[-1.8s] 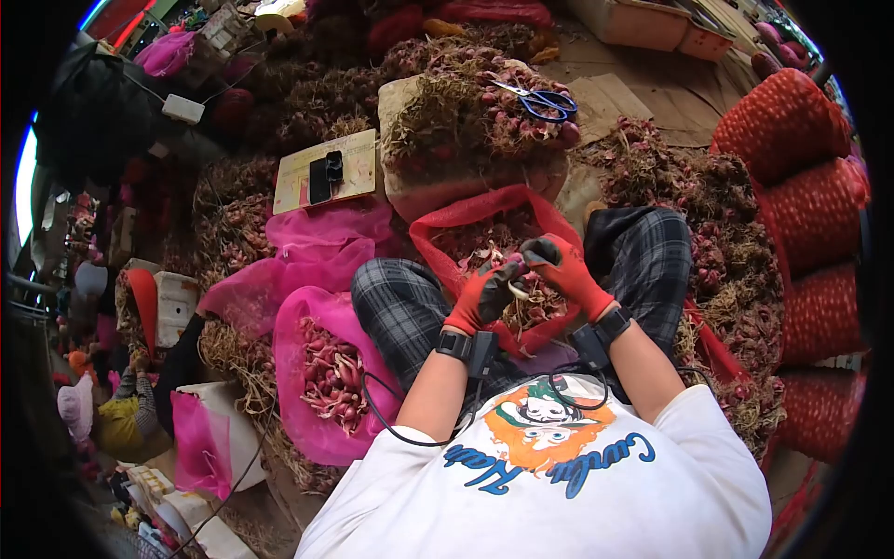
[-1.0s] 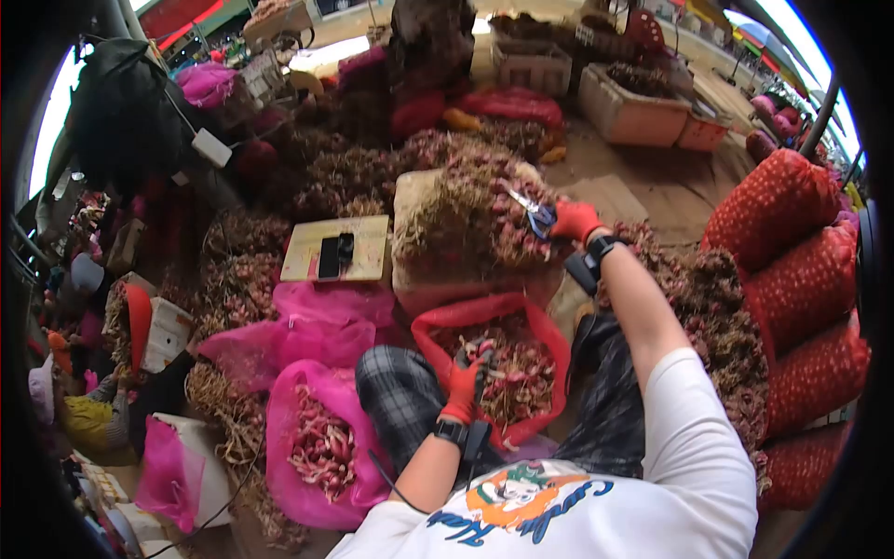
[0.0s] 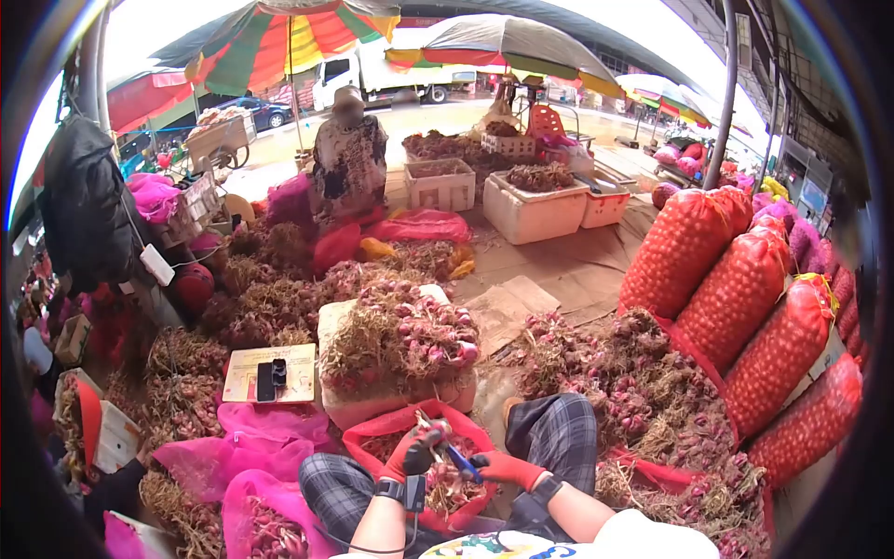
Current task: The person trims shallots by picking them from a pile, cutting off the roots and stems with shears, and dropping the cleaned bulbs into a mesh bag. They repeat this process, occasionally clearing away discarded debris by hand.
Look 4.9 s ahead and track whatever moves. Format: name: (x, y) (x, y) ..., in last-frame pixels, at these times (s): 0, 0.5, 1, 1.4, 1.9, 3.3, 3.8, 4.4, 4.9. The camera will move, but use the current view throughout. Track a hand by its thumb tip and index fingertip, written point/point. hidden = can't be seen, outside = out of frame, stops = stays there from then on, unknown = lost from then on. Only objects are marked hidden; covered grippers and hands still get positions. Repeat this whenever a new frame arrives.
blue-handled scissors: (458, 460) (454, 458) (444, 464) (465, 481) (490, 459) (461, 461) (469, 457) (469, 456) (459, 467)
shallot bunch with pale stems: (432, 432) (418, 433) (409, 439) (435, 453) (411, 457) (414, 462) (419, 457) (393, 452) (264, 513)
left hand: (438, 432)/(446, 427) (423, 435)/(430, 419) (410, 443)/(417, 427) (436, 453)/(444, 444) (408, 452)/(418, 446) (409, 454)/(421, 453) (425, 461)/(424, 453) (396, 462)/(388, 444) (253, 509)/(260, 500)
right hand: (475, 473)/(471, 463) (469, 459)/(462, 447) (455, 463)/(445, 454) (458, 490)/(449, 487) (487, 466)/(481, 450) (471, 478)/(476, 458) (470, 478)/(477, 460) (474, 473)/(477, 464) (469, 475)/(464, 468)

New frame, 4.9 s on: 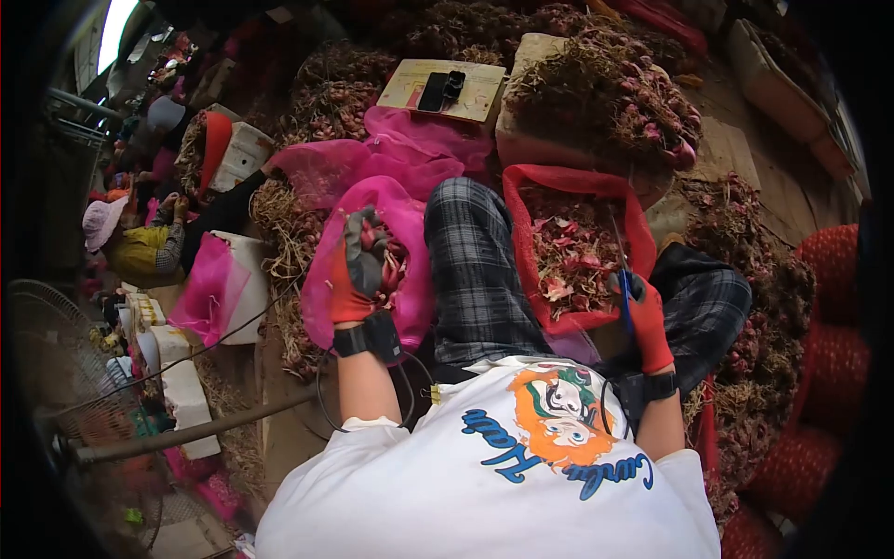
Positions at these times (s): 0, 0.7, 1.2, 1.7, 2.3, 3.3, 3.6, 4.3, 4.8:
blue-handled scissors: (623, 277) (652, 245) (659, 247) (656, 247) (646, 244) (666, 257) (634, 241) (626, 274) (620, 273)
shallot bunch with pale stems: (369, 232) (603, 262) (609, 266) (611, 263) (605, 264) (595, 250) (594, 252) (588, 221) (607, 231)
left hand: (356, 224)/(371, 214) (601, 270)/(609, 256) (604, 263)/(610, 265) (597, 277)/(608, 263) (583, 276)/(595, 258) (593, 266)/(602, 245) (594, 261)/(604, 254) (573, 217)/(580, 217) (587, 241)/(597, 233)
right hand: (618, 290)/(618, 278) (628, 264)/(627, 247) (639, 262)/(634, 250) (630, 265)/(632, 248) (621, 267)/(625, 252) (635, 265)/(638, 250) (617, 262)/(621, 248) (620, 298)/(640, 285) (613, 302)/(635, 292)

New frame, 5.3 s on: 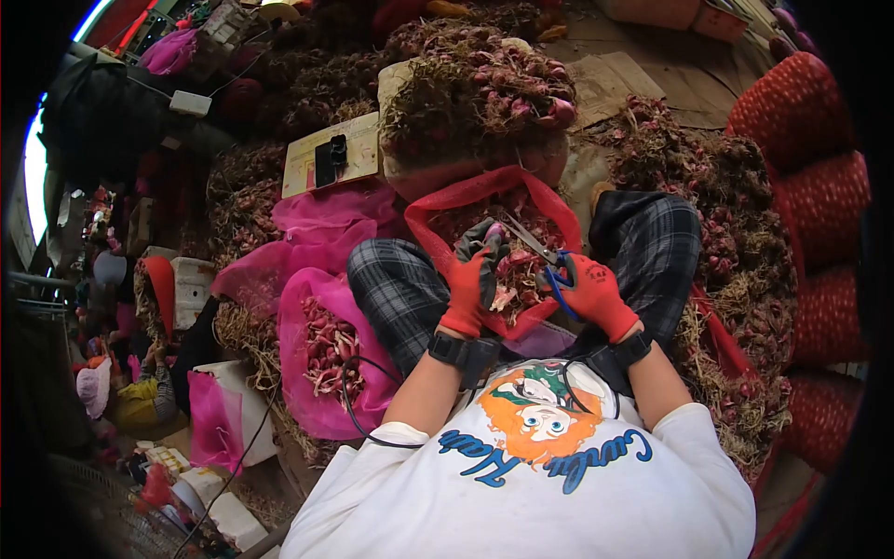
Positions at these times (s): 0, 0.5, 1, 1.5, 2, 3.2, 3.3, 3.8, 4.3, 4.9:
blue-handled scissors: (548, 257) (552, 257) (511, 233) (537, 219) (536, 226) (645, 104) (641, 104) (631, 106) (550, 110) (534, 97)
shallot bunch with pale stems: (493, 232) (475, 233) (458, 261) (452, 252) (316, 354) hidden hidden hidden hidden hidden
left hand: (493, 241)/(493, 224) (460, 244)/(460, 226) (457, 270)/(455, 254) (430, 260)/(437, 246) (310, 344)/(303, 341) (506, 95)/(498, 71) (514, 102)/(506, 67) (504, 67)/(499, 71) (495, 73)/(497, 74) (501, 76)/(502, 77)
right hand: (547, 282)/(562, 263) (550, 278)/(562, 269) (495, 260)/(495, 237) (518, 250)/(516, 236) (534, 245)/(543, 238) (633, 108)/(616, 112) (626, 111)/(616, 112) (616, 109)/(607, 114) (552, 110)/(544, 144) (536, 94)/(526, 122)

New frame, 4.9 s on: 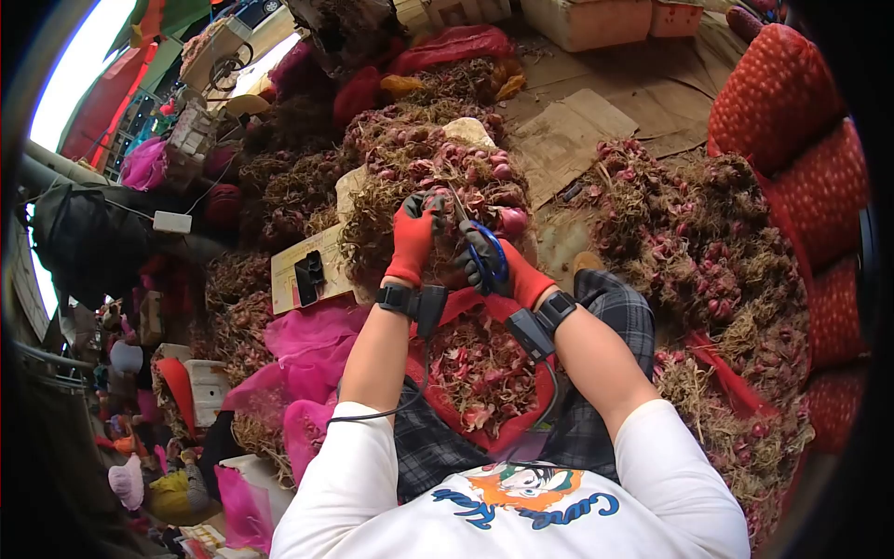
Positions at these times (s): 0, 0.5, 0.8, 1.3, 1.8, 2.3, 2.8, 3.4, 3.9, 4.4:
blue-handled scissors: (469, 228) (462, 295) (490, 354) (476, 376) (501, 375) (499, 392) (493, 407) (501, 395) (512, 391) (503, 370)
small red shallot cluster: (437, 204) (438, 323) (461, 381) (465, 393) (474, 395) (440, 380) (444, 380) (452, 381) (447, 387) (477, 400)
left hand: (435, 201)/(437, 201) (441, 332)/(440, 304) (462, 379)/(468, 371) (456, 377)/(470, 372) (477, 424)/(478, 404) (426, 387)/(438, 378) (446, 392)/(451, 381) (447, 390)/(448, 377) (447, 390)/(446, 377) (482, 409)/(486, 394)
right hand: (469, 225)/(465, 259) (459, 325)/(453, 315) (479, 383)/(472, 377) (480, 401)/(476, 392) (489, 391)/(479, 394) (499, 417)/(509, 395) (495, 431)/(512, 406) (500, 412)/(513, 402) (516, 402)/(515, 395) (497, 398)/(494, 392)

